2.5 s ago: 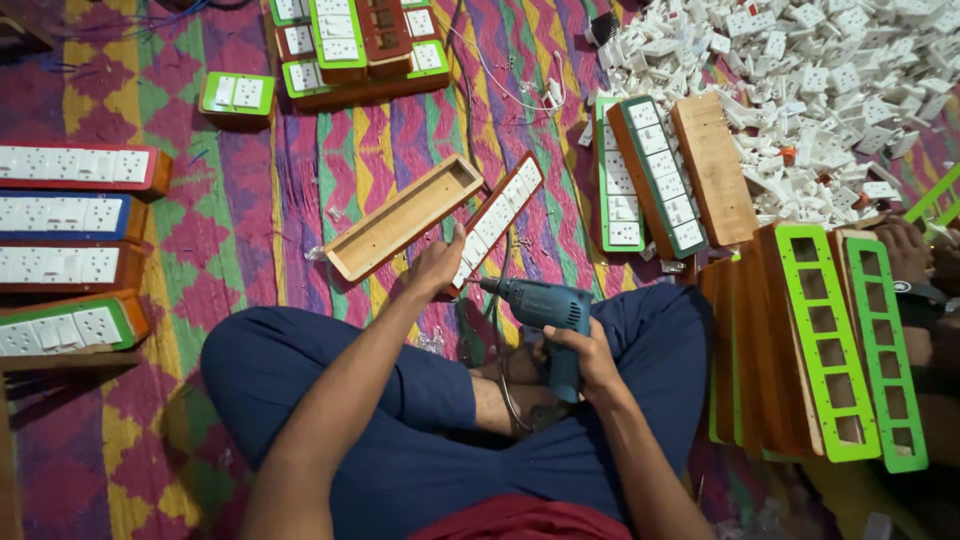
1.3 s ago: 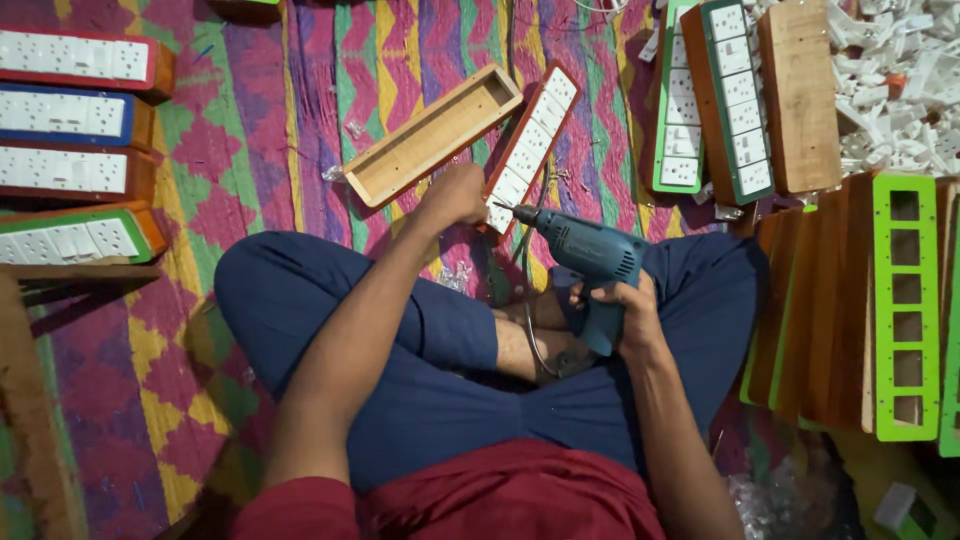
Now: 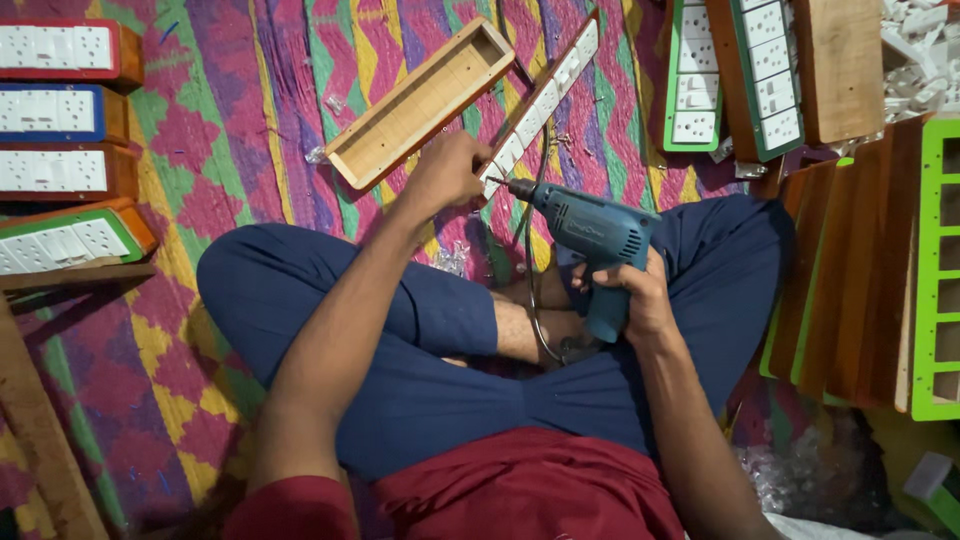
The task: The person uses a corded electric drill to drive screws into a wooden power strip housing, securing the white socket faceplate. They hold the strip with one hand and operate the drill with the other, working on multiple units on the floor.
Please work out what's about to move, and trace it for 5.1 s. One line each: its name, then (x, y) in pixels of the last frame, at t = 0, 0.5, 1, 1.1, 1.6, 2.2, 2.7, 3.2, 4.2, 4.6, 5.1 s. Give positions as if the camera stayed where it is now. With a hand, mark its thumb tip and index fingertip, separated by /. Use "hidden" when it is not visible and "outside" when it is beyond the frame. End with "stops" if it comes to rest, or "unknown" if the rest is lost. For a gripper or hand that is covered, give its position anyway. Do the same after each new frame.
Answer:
teal corded electric drill: (594, 233) (613, 233) (623, 241) (616, 242) (613, 248) (587, 267) (577, 258) (584, 265) (603, 181) (589, 167) (578, 174)
red-brown faceplate with white sockets: (538, 108) (536, 106) (543, 105) (542, 105) (543, 106) (538, 100) (540, 98) (542, 101) (489, 3) outside (571, 40)
left hand: (475, 185)/(488, 171) (484, 184)/(480, 170) (478, 183)/(486, 172) (477, 181)/(485, 170) (479, 187)/(493, 166) (481, 174)/(483, 159) (493, 173)/(493, 158) (495, 174)/(492, 158) (468, 49)/(457, 59) (440, 42)/(453, 61) (479, 82)/(485, 104)
right hand: (606, 277)/(588, 242) (592, 262)/(580, 240) (615, 251)/(589, 245) (619, 247)/(589, 246) (616, 249)/(590, 252) (594, 265)/(586, 252) (602, 252)/(592, 247) (607, 255)/(595, 241) (636, 177)/(613, 174) (611, 177)/(604, 172) (606, 183)/(637, 163)

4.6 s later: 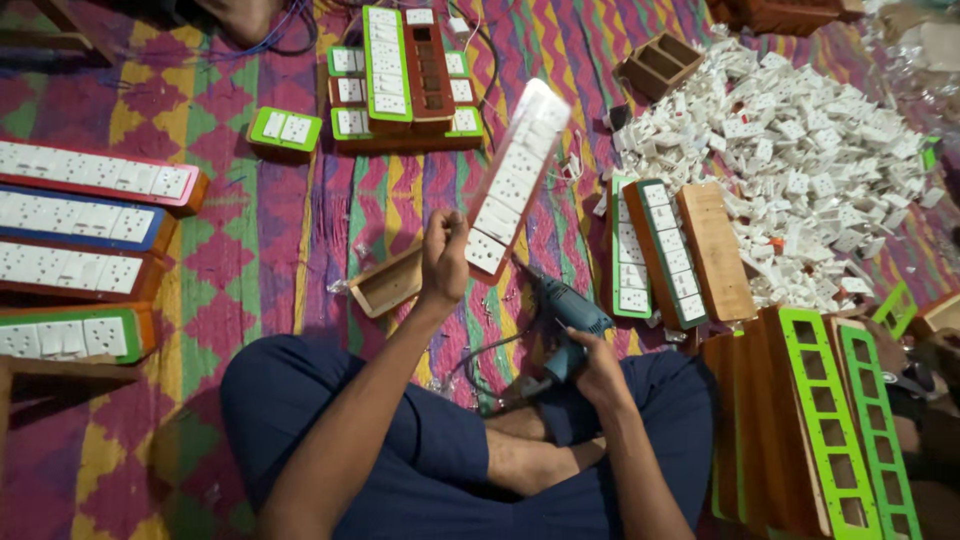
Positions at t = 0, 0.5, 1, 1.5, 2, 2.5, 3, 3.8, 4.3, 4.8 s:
teal corded electric drill: (570, 312) (564, 316) (578, 308) (578, 308) (587, 319) (602, 311) (570, 323) (622, 321) (596, 340) (577, 338)
red-brown faceplate with white sockets: (514, 180) (556, 226) (597, 306) (567, 302) (526, 282) (490, 285) (481, 281) (455, 286) (458, 290) (460, 292)
left hand: (456, 214)/(462, 228) (486, 244)/(489, 260) (557, 314)/(549, 312) (548, 315)/(535, 303) (513, 288)/(501, 281) (484, 282)/(473, 269) (478, 273)/(470, 260) (442, 233)/(448, 263) (436, 231)/(446, 269) (443, 237)/(447, 272)
right hand: (571, 332)/(565, 327) (568, 335)/(591, 322) (563, 339)/(555, 337) (556, 341)/(555, 343) (560, 332)/(580, 329) (580, 326)/(602, 308) (571, 331)/(556, 327) (615, 374)/(604, 350) (552, 399)/(549, 358) (542, 395)/(537, 359)

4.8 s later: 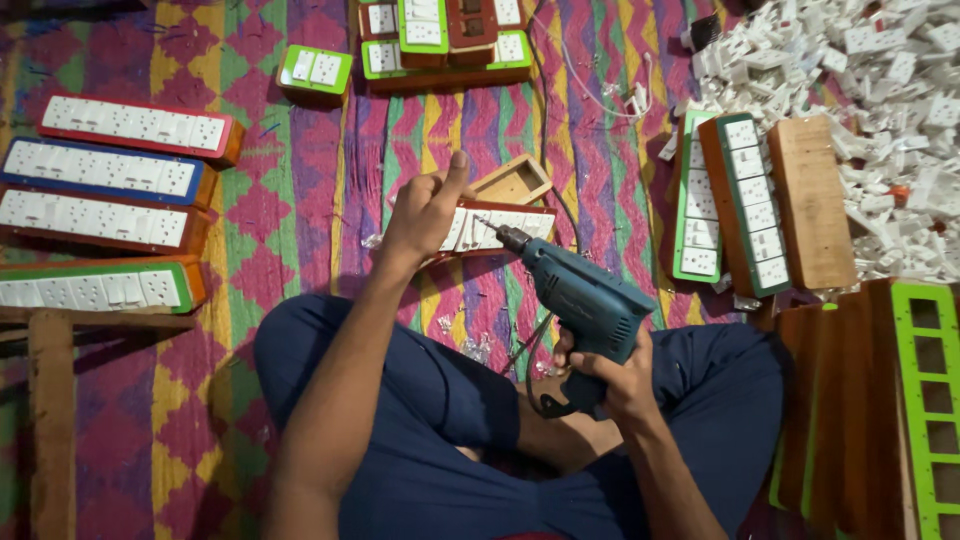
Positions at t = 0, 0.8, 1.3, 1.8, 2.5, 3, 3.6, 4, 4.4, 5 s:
teal corded electric drill: (588, 305) (626, 346) (613, 357) (691, 317) (594, 323) (581, 329) (583, 341) (590, 326) stops
left hand: (458, 159)/(470, 205) (481, 167)/(458, 218) (474, 163)/(460, 207) (485, 174)/(507, 191) (472, 162)/(487, 190) (493, 192)/(482, 200) (481, 191)/(481, 203) (461, 185)/(484, 193) (459, 181)/(484, 196) (471, 191)/(483, 210)
right hand: (577, 359)/(575, 314) (576, 359)/(584, 312) (580, 339)/(571, 309) (622, 323)/(602, 293) (644, 310)/(595, 290) (634, 304)/(589, 286) (632, 311)/(589, 289) (635, 305)/(585, 293) stops

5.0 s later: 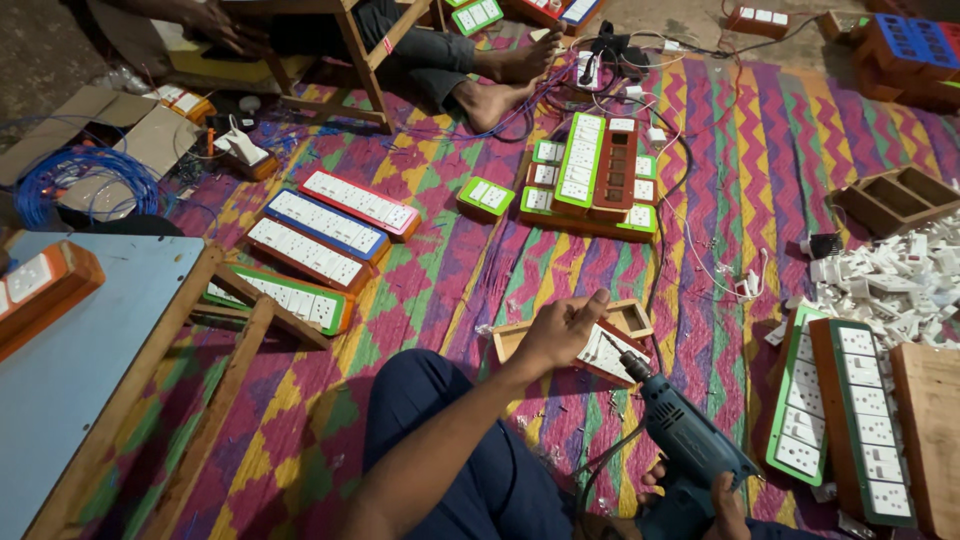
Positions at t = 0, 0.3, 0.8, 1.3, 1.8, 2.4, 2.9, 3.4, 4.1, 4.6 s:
teal corded electric drill: (696, 440) (696, 440) (694, 443) (709, 460) (742, 464) (700, 459) (683, 462) (687, 453) (683, 457) (676, 450)
red-brown faceplate with white sockets: (602, 349) (602, 351) (606, 354) (621, 364) (645, 367) (614, 360) (603, 360) stops
left hand: (604, 298)/(603, 322) (607, 302)/(587, 338) (602, 301)/(603, 326) (629, 314)/(614, 345) (684, 309)/(653, 331) (621, 332)/(608, 334) (605, 333)/(595, 335) (601, 326)/(589, 333) (607, 335)/(598, 335) (602, 327)/(591, 332)
right hand: (731, 470)/(675, 448) (725, 470)/(677, 448) (692, 482)/(696, 453) (681, 493)/(697, 468) (712, 490)/(729, 464) (680, 491)/(692, 468) (649, 494)/(663, 477) (665, 493)/(681, 475) (662, 493)/(679, 468) (655, 480)/(662, 461)

